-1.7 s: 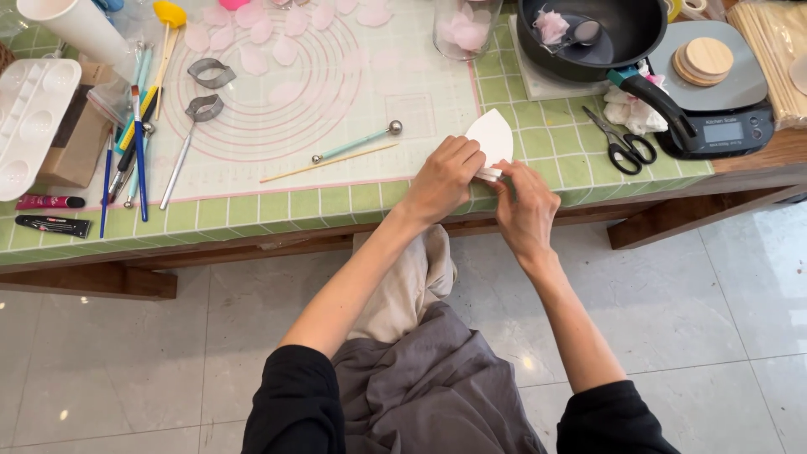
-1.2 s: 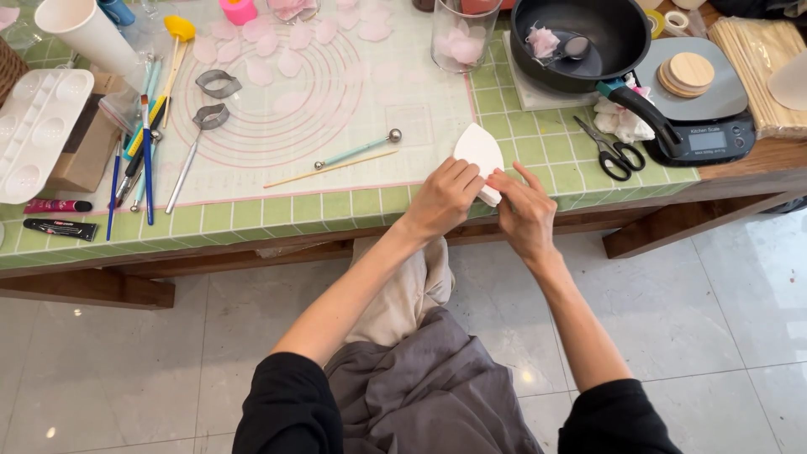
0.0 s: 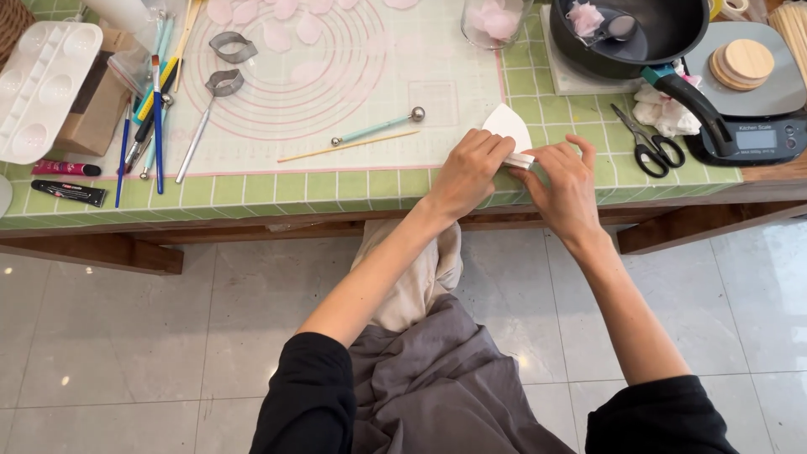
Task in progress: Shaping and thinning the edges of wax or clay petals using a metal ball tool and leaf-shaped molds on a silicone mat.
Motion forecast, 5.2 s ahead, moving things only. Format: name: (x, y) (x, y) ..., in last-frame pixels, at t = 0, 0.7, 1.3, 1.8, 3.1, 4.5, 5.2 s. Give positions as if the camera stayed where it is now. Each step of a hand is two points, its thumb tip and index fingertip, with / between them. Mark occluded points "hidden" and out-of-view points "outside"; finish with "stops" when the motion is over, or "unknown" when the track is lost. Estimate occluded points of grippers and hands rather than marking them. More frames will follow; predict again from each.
white leaf-shaped mold half: (506, 134) (508, 124) (508, 125) (505, 126) (502, 127) (495, 133) (494, 152)
left hand: (488, 168)/(506, 155) (489, 158)/(506, 145) (498, 159)/(506, 137) (491, 149)/(504, 135) (505, 176)/(507, 129) (499, 162)/(505, 157) (493, 196)/(493, 188)
right hand: (518, 171)/(526, 159) (522, 156)/(528, 151) (521, 153)/(523, 142) (522, 152)/(515, 137) (524, 154)/(514, 138) (514, 156)/(513, 154) (511, 207)/(492, 201)

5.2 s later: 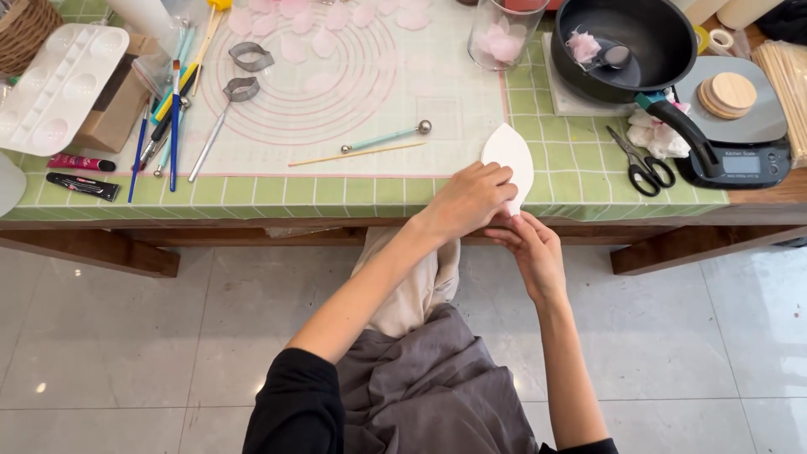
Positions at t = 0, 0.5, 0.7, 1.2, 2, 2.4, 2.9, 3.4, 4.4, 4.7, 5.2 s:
white leaf-shaped mold half: (507, 164) (485, 148) (477, 165) (457, 167) (480, 163) stops
thin pink petal: hidden (510, 175) (510, 175) (510, 175) (510, 175) (506, 169) (510, 176) (511, 176) (511, 129) (513, 161) (544, 257)
left hand: (502, 207)/(502, 200) (450, 166)/(446, 147) (433, 194)/(436, 187) (433, 220)/(424, 222) (506, 185)/(511, 170) (508, 185)/(512, 168) (506, 190)/(509, 182) (505, 198)/(508, 189) (507, 119)/(510, 118) (521, 162)/(525, 158) (529, 292)/(550, 265)
right hand: (519, 219)/(500, 212) (524, 209)/(512, 198) (520, 206)/(511, 196) (513, 205)/(509, 198) (509, 196)/(508, 187) (509, 197)/(507, 190) (510, 205)/(505, 197) (508, 209)/(506, 201) (510, 220)/(511, 208) (584, 213)/(541, 186) (602, 231)/(548, 187)

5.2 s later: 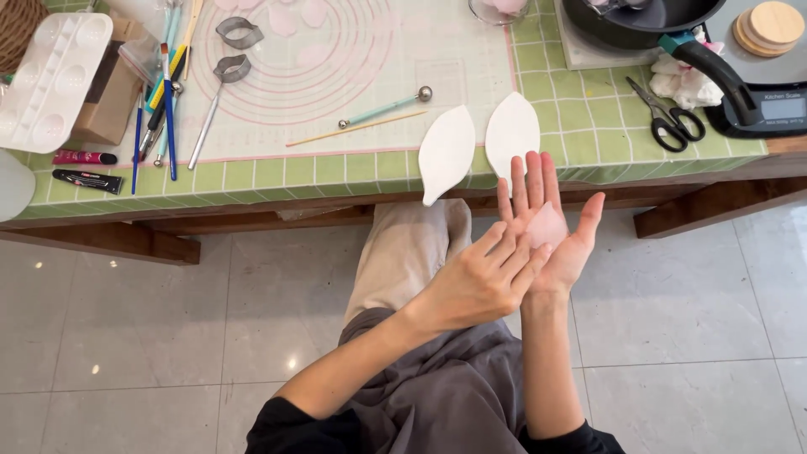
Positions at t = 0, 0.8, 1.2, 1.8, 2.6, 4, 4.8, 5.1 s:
thin pink petal: (545, 227) (540, 237) (533, 238) (525, 239) (533, 241) stops
teal-handled metal ball tool: (385, 108) (386, 107) (418, 173) (500, 235) (500, 231) (488, 247) (484, 249) (482, 243)
left hand: (522, 270)/(543, 240) (381, 114)/(371, 110) (433, 180)/(428, 171) (478, 237)/(471, 240) (486, 240)/(474, 245) (483, 258)/(472, 247) (479, 260)/(464, 252) (474, 253)/(458, 251)
right hand: (604, 197)/(542, 153) (620, 205)/(520, 156) (605, 205)/(520, 159) (606, 210)/(521, 162) (542, 244)/(524, 167) (608, 206)/(544, 151) (607, 205)/(546, 153) (607, 211)/(547, 158)

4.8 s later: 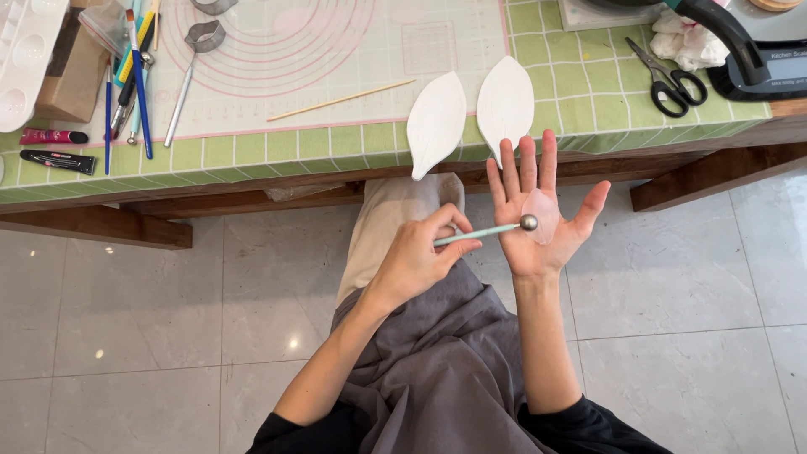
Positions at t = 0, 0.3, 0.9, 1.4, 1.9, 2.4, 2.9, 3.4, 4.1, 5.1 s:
thin pink petal: (540, 217) (536, 219) (537, 217) (536, 218) (534, 222) (541, 222) (538, 221) (537, 225) (543, 227) (521, 235)
teal-handled metal ball tool: (483, 232) (481, 225) (487, 228) (496, 241) (493, 219) (492, 233) (501, 243) (487, 207) (413, 100) (401, 95)
left hand: (478, 243)/(463, 235) (473, 236)/(457, 234) (470, 232)/(467, 235) (488, 252)/(477, 238) (481, 229)/(464, 241) (475, 239)/(467, 248) (492, 253)/(475, 250) (464, 216)/(464, 232) (422, 114)/(417, 103) (507, 224)/(510, 217)
right hand: (611, 184)/(548, 130) (612, 190)/(549, 135) (619, 192)/(544, 132) (614, 189)/(538, 136) (614, 194)/(537, 141) (621, 199)/(549, 138) (617, 192)/(540, 137) (618, 197)/(531, 143) (621, 195)/(550, 137) (597, 192)/(511, 142)

